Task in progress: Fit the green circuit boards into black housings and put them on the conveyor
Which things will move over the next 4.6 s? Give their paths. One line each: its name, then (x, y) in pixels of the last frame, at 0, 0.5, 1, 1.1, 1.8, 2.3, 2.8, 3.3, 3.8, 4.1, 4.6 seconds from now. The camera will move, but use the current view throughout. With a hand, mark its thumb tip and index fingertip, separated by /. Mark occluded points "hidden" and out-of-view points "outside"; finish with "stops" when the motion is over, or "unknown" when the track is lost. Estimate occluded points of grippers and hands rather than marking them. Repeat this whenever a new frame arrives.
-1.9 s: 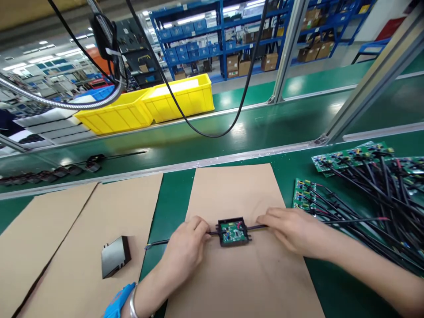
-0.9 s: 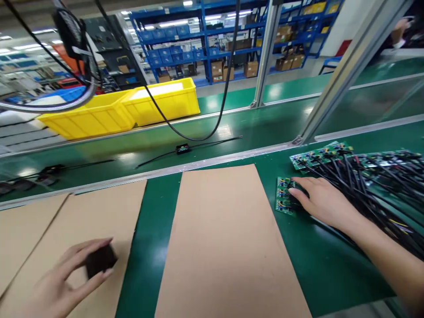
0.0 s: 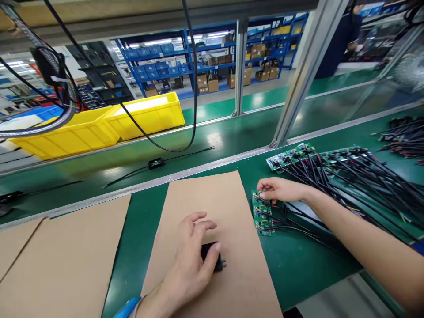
black housing: (211, 257) (214, 253) (214, 253) (214, 253) (209, 251) (211, 246) (211, 247) (213, 244) (214, 245) (212, 245) (206, 247)
green circuit board with black cables: (260, 197) (270, 173) (262, 157) (250, 173) (207, 248) (209, 243) (209, 243) (212, 245) (213, 246) (211, 247) (203, 245)
left hand: (215, 245)/(217, 230) (268, 256)/(270, 224) (256, 181)/(257, 162) (241, 197)/(245, 190) (207, 266)/(206, 235) (206, 262)/(210, 237) (198, 260)/(206, 235) (191, 251)/(198, 255) (190, 253)/(195, 253) (196, 250)/(201, 247) (193, 252)/(200, 254)
right hand: (258, 195)/(261, 196) (276, 173)/(274, 172) (291, 162)/(268, 153) (282, 167)/(274, 163) (221, 247)/(219, 245) (221, 238)/(218, 244) (224, 238)/(218, 245) (221, 238)/(216, 243) (219, 238)/(217, 244) (218, 242)/(212, 244) (207, 262)/(207, 252)

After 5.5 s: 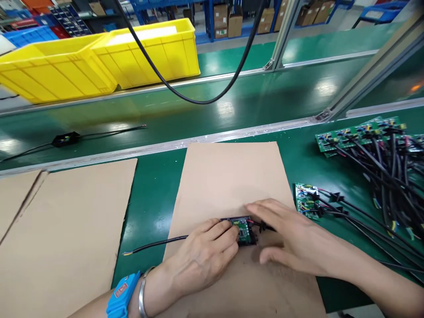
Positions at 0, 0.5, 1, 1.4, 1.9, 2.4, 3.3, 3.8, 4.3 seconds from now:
green circuit board with black cables: (240, 231) (240, 230) (241, 229) (240, 222) (241, 228) (240, 227) (240, 225) (241, 235) (235, 223)
left hand: (231, 247)/(236, 243) (228, 248)/(238, 243) (230, 247)/(244, 233) (232, 247)/(247, 229) (227, 246)/(243, 232) (237, 246)/(241, 239) (234, 248)/(250, 231) (230, 245)/(245, 222) (237, 267)/(250, 232)
right hand: (261, 244)/(248, 213) (269, 224)/(272, 236) (269, 224)/(263, 238) (259, 230)/(262, 239) (268, 229)/(253, 226) (264, 234)/(260, 236) (263, 225)/(255, 231) stops

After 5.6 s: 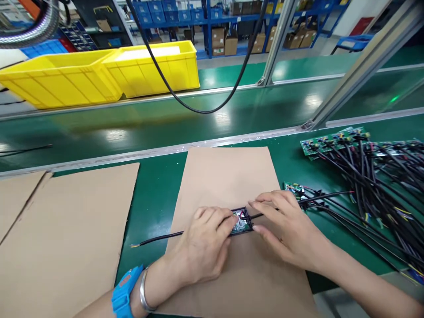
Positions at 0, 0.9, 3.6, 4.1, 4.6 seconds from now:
black housing: (238, 221) (235, 211) hidden hidden hidden
green circuit board with black cables: (238, 221) (235, 211) hidden hidden hidden
left hand: (225, 241)/(237, 221) (192, 218)/(195, 220) outside outside unknown
right hand: (257, 226)/(247, 209) (282, 199)/(266, 200) unknown

